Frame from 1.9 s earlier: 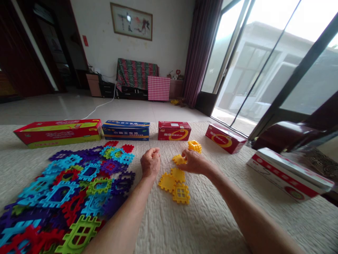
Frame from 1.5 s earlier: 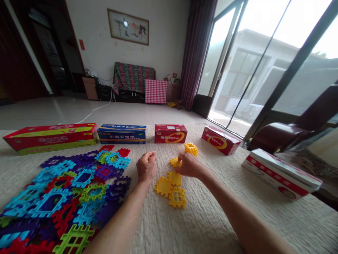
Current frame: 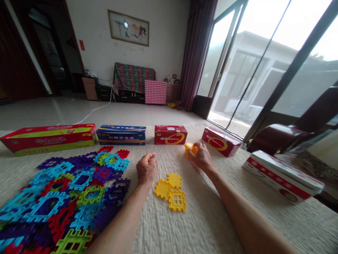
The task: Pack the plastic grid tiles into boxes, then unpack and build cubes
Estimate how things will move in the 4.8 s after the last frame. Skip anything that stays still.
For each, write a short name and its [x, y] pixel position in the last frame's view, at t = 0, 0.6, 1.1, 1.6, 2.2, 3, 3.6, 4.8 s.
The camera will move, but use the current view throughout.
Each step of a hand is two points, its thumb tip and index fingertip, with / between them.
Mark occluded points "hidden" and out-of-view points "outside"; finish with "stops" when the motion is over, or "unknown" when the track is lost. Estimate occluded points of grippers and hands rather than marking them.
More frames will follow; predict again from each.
solid yellow plastic tile: [174, 181] [174, 181] [174, 181] [174, 181] [174, 180] [175, 172] [192, 143] [191, 145]
left hand: [152, 159]/[156, 155] [152, 159]/[156, 156] [153, 159]/[157, 155] [150, 159]/[155, 155] [150, 160]/[154, 155] [151, 159]/[155, 155] [151, 159]/[155, 156] [146, 159]/[150, 154]
right hand: [189, 150]/[193, 146] [190, 150]/[193, 146] [190, 152]/[194, 146] [178, 169]/[174, 166] [176, 191]/[173, 178] [173, 179]/[175, 167] [192, 146]/[194, 140] [168, 179]/[166, 182]

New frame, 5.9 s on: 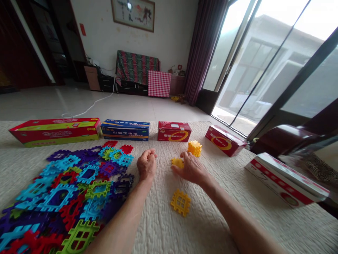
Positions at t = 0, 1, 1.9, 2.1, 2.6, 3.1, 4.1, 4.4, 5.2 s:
solid yellow plastic tile with rim: [177, 163] [195, 143] [195, 144] [195, 144] [195, 144] [195, 144] [195, 144] [195, 144] hidden
yellow four-pane window tile: [181, 202] [181, 202] [181, 202] [179, 200] [182, 169] [186, 176] [187, 173] [187, 175] [197, 140]
right hand: [175, 166]/[179, 159] [196, 146]/[199, 142] [180, 195]/[176, 181] [182, 214]/[174, 190] [184, 170]/[181, 170] [196, 178]/[184, 166] [199, 178]/[179, 169] [191, 184]/[183, 170] [195, 141]/[198, 137]

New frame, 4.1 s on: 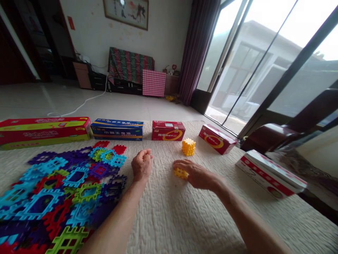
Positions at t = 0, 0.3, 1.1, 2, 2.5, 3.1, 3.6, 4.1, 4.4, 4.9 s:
yellow four-pane window tile: [181, 172] [180, 174] [190, 139] stops
right hand: [192, 176]/[173, 168] [184, 182]/[177, 169] [188, 140]/[191, 136] [185, 145]/[190, 138] [183, 145]/[190, 136] [186, 143]/[191, 139] [199, 135]/[201, 132] [181, 154]/[177, 151] [177, 160]/[174, 158] [175, 157]/[172, 154]

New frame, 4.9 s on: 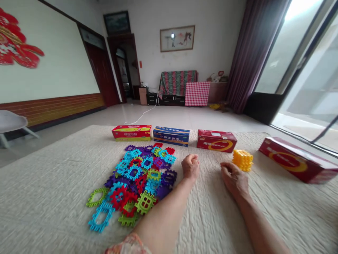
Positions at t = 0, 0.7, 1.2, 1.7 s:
left hand: [193, 161]/[199, 157] [194, 156]/[200, 152] [166, 147]/[169, 143] [159, 151]/[161, 148]
right hand: [223, 167]/[220, 165] [223, 167]/[220, 165] [218, 167]/[213, 165] [178, 180]/[175, 173]

